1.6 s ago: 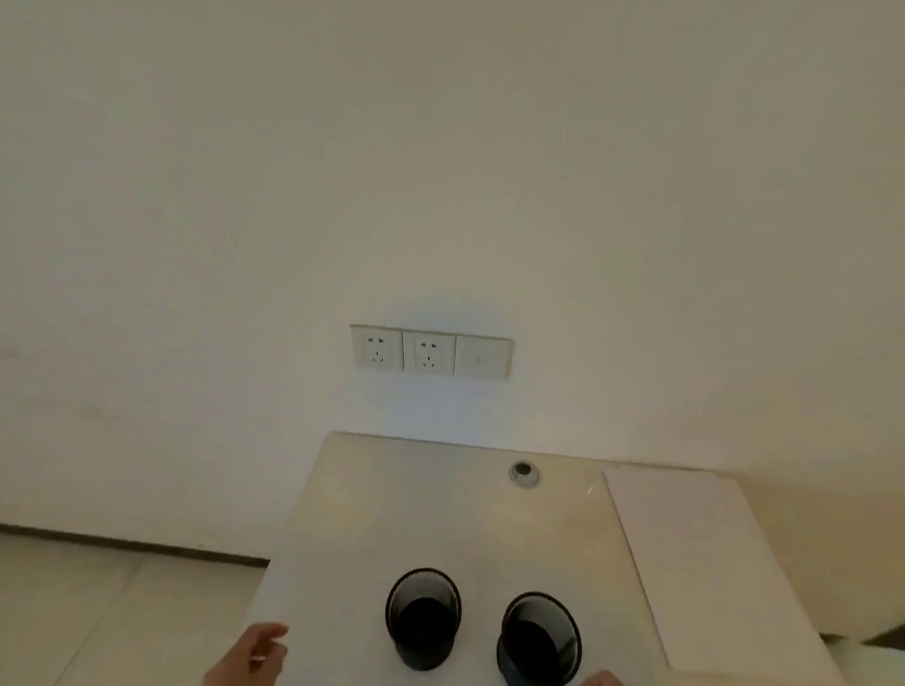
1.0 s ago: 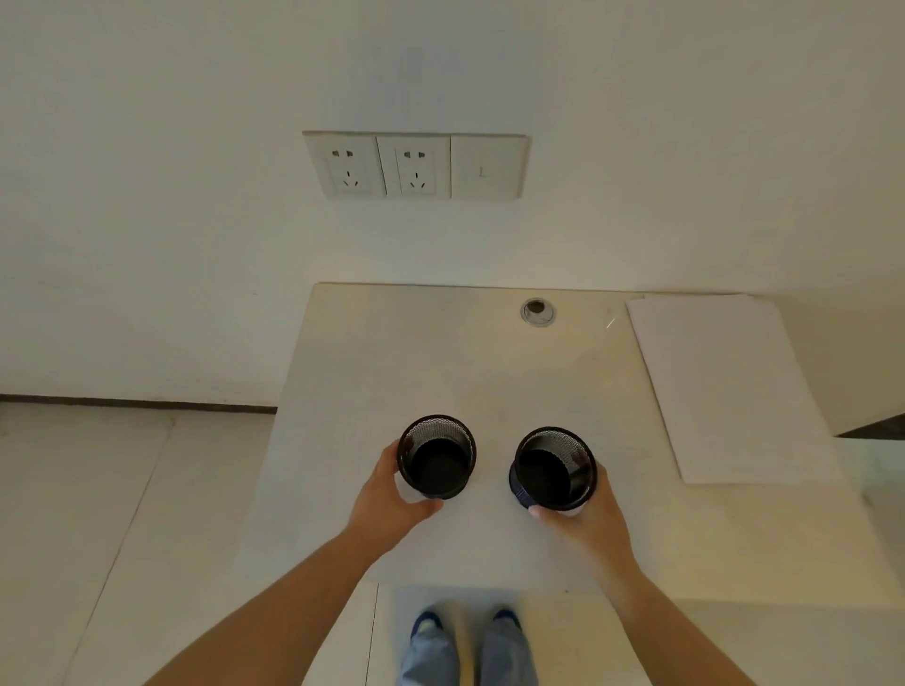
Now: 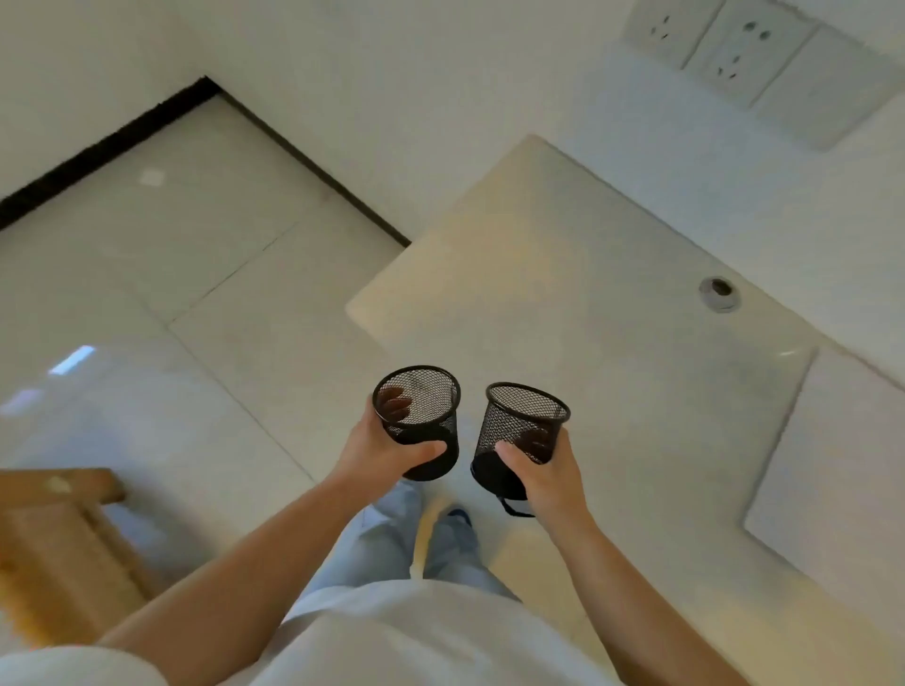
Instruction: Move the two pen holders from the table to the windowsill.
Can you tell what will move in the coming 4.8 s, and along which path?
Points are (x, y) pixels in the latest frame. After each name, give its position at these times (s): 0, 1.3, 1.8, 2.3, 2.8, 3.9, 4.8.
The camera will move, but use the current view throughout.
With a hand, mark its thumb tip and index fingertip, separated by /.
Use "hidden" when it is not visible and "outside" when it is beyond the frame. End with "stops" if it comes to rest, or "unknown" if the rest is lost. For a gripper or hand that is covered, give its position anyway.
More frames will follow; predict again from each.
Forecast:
black mesh pen holder: (419, 420) outside outside outside outside outside outside
black mesh pen holder: (518, 443) (119, 306) outside outside outside outside outside
left hand: (440, 446)/(405, 395) outside outside outside outside outside outside
right hand: (494, 446)/(523, 422) (27, 313)/(60, 285) outside outside outside outside outside

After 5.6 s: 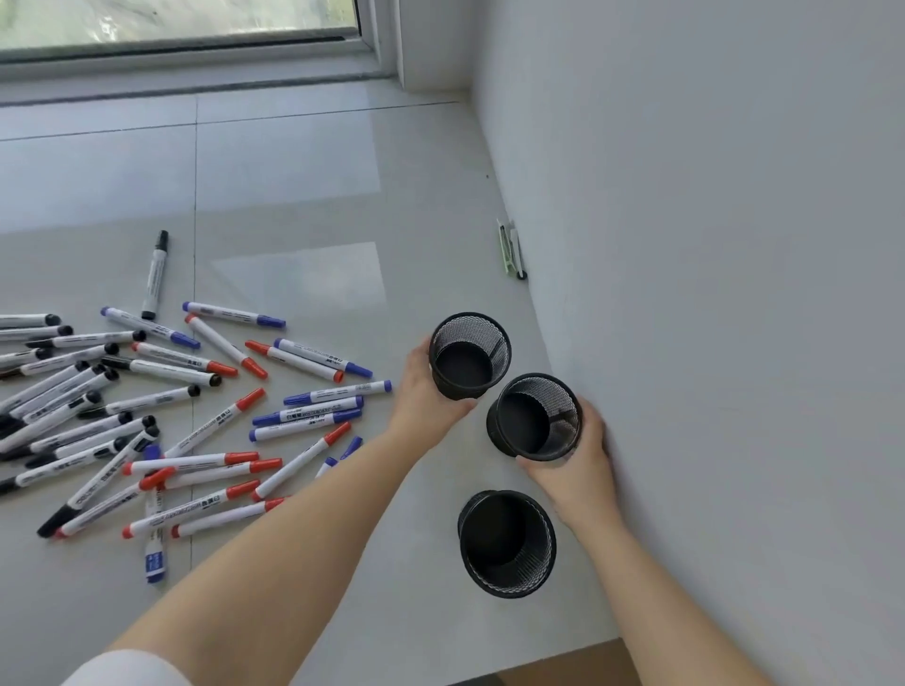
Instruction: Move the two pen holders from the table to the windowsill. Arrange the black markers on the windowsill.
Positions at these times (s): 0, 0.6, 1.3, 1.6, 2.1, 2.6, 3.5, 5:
black mesh pen holder: (534, 417) (553, 408) stops
bunch of black markers: (54, 402) (54, 402) (54, 402) (72, 402) (102, 394) outside outside outside
bunch of black markers: (82, 446) (82, 446) (82, 446) (84, 454) (97, 457) (56, 458) outside hidden
bunch of black markers: hidden hidden hidden hidden hidden hidden (5, 502) (51, 471)
left hand: (475, 400)/(433, 340) (155, 514)/(170, 484) outside outside (52, 420)/(40, 403) outside outside outside/(4, 447)
right hand: (514, 454)/(553, 399) (287, 485)/(314, 433) (23, 476)/(45, 437) (65, 473)/(65, 425) (68, 445)/(75, 424) (30, 451)/(21, 448) outside (95, 457)/(95, 444)

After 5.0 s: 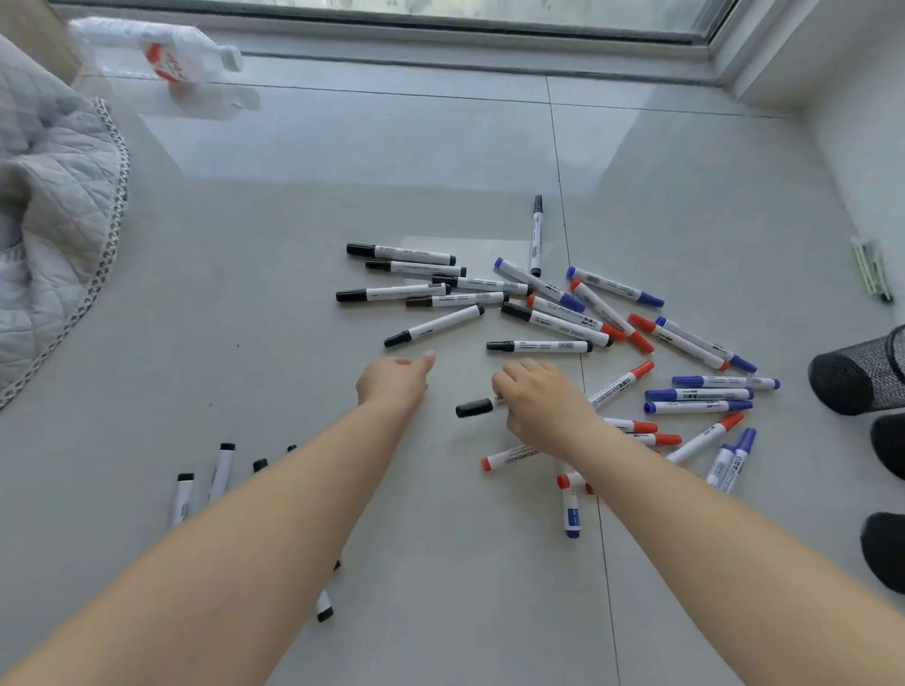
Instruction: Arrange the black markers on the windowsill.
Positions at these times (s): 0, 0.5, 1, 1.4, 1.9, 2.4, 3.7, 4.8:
pair of black markers: (390, 293) (419, 334) (366, 281) (360, 297) (316, 290) (123, 478) (165, 528) hidden
bunch of black markers: (495, 403) (546, 329) (513, 320) (468, 313) (436, 341) (327, 478) (314, 501) hidden
left hand: (427, 350)/(426, 373) (411, 331)/(417, 340) (354, 276)/(351, 287) (368, 288)/(346, 297) (314, 284)/(315, 300) (144, 475)/(138, 490) (208, 514)/(171, 489) (398, 268)/(395, 249)
right hand: (515, 398)/(501, 386) (544, 346)/(545, 314) (526, 322)/(530, 317) (481, 306)/(471, 297) (451, 354)/(452, 350) (307, 504)/(330, 513) (300, 522)/(349, 471) (513, 293)/(504, 288)

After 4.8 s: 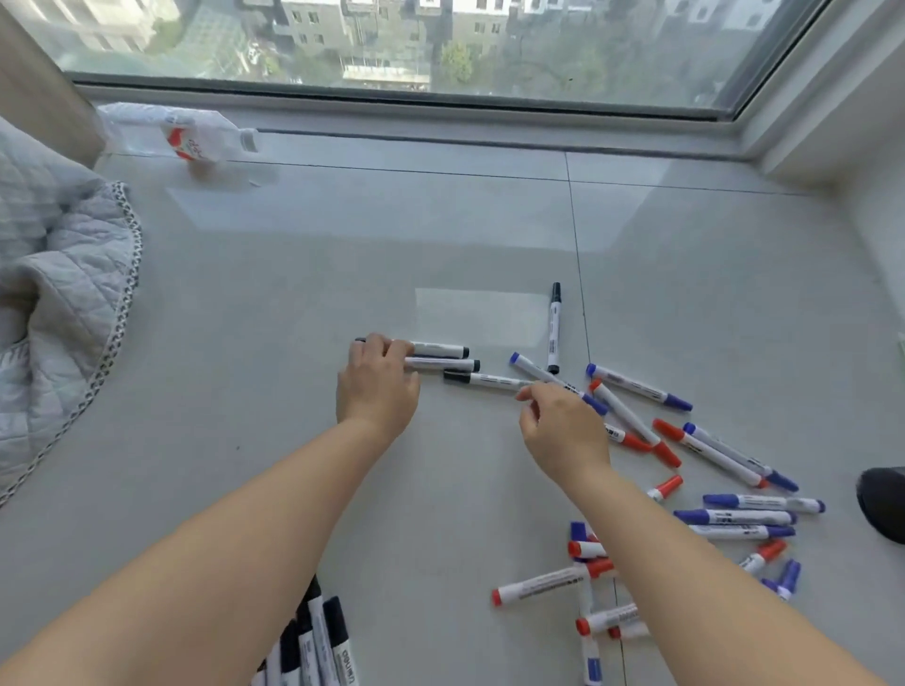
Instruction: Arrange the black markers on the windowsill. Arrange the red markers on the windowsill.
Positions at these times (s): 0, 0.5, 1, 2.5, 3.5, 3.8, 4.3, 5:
pair of black markers: (421, 356) (428, 349) (412, 346) (119, 661) (123, 679) outside stops
pair of black markers: (495, 380) (494, 428) (563, 313) (368, 617) (355, 659) outside stops
bunch of red markers: (552, 581) (552, 581) (552, 581) (552, 581) (552, 581) (552, 581) (552, 581) (627, 570)
bunch of red markers: (672, 627) (672, 627) (672, 627) (672, 627) (672, 627) (672, 627) (672, 627) (701, 591)
left hand: (408, 366)/(405, 343) (414, 359)/(402, 351) (404, 358)/(391, 366) (123, 668)/(82, 630) outside/(124, 647) outside/(224, 635) (517, 615)/(507, 577) (605, 587)/(576, 554)
right hand: (529, 400)/(520, 390) (493, 407)/(495, 405) (560, 311)/(578, 316) (353, 647)/(386, 592) outside/(363, 646) outside/(457, 681) outside/(685, 640) (682, 613)/(663, 565)

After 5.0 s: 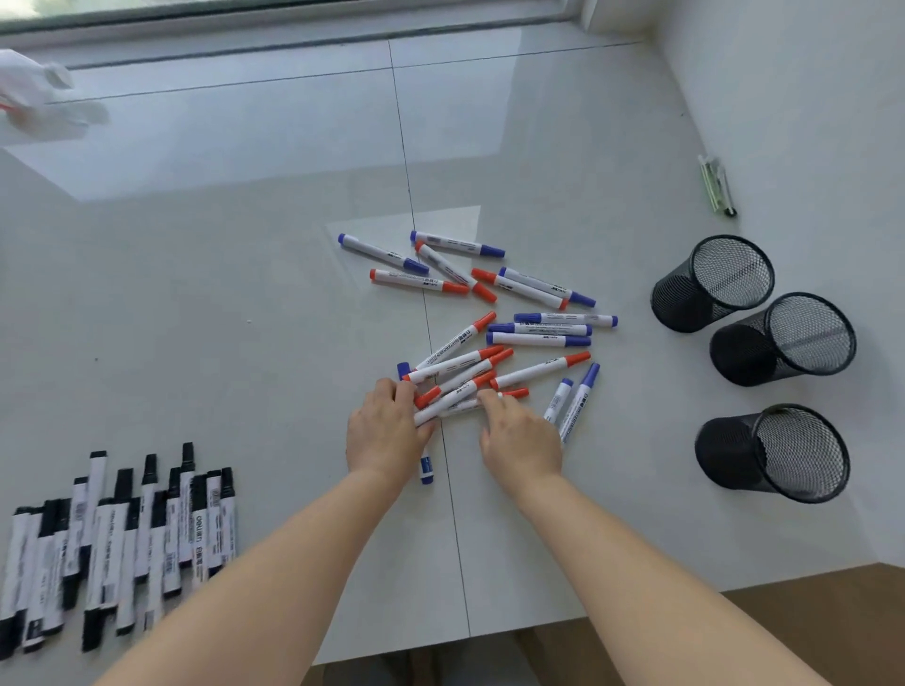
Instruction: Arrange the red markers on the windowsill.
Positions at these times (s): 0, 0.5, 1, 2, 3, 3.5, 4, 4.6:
bunch of red markers: (452, 396) (458, 380) (381, 351) (456, 331) (325, 450) (337, 481) (327, 477) (308, 509)
bunch of red markers: (506, 396) (523, 386) (506, 377) (534, 390) (434, 436) (377, 486) (368, 481) (363, 516)
left hand: (431, 411)/(408, 391) (449, 389)/(436, 376) (382, 376)/(386, 353) (449, 338)/(446, 330) (328, 476)/(308, 461) (336, 507)/(322, 501) (312, 502)/(299, 462) (309, 482)/(293, 447)
right hand: (493, 417)/(482, 386) (523, 396)/(515, 385) (518, 376)/(512, 361) (564, 419)/(563, 394) (413, 420)/(409, 440) (354, 502)/(371, 502) (348, 504)/(378, 457) (346, 502)/(353, 465)

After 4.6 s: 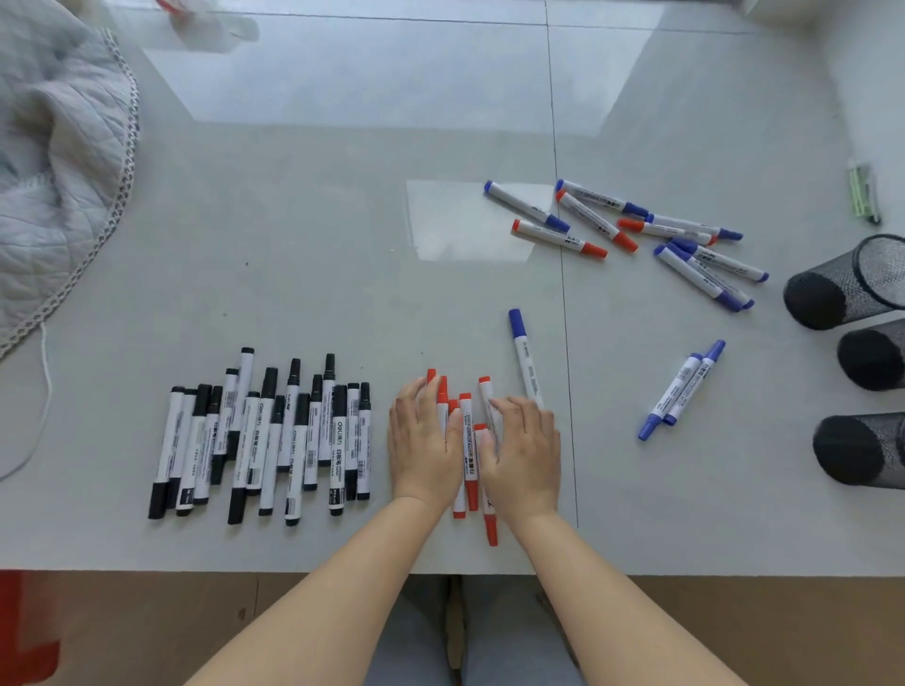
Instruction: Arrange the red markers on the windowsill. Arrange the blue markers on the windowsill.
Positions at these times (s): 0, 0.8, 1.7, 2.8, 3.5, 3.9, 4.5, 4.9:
red marker: (559, 239) (559, 239) (540, 257) (404, 462) (409, 436) (398, 424) (398, 424) hidden
pair of red markers: (666, 231) (660, 227) (603, 205) (520, 438) (506, 435) (510, 463) stops
pair of blue markers: (526, 361) (526, 361) (526, 361) (526, 361) (526, 361) (526, 361) (537, 336) (551, 263)
bunch of blue markers: (682, 389) (682, 389) (682, 389) (682, 389) (682, 389) (682, 389) (684, 369) (682, 334)
left hand: (453, 405)/(435, 373) (531, 227)/(507, 240) (530, 232)/(525, 235) (403, 425)/(392, 396) (438, 442)/(400, 401) (479, 403)/(462, 367) (539, 340)/(523, 344) (556, 257)/(551, 256)
right hand: (481, 431)/(490, 398) (671, 227)/(662, 220) (599, 206)/(609, 199) (511, 441)/(510, 453) (489, 456)/(531, 419) (556, 437)/(572, 418) (678, 380)/(697, 388) (692, 345)/(697, 338)

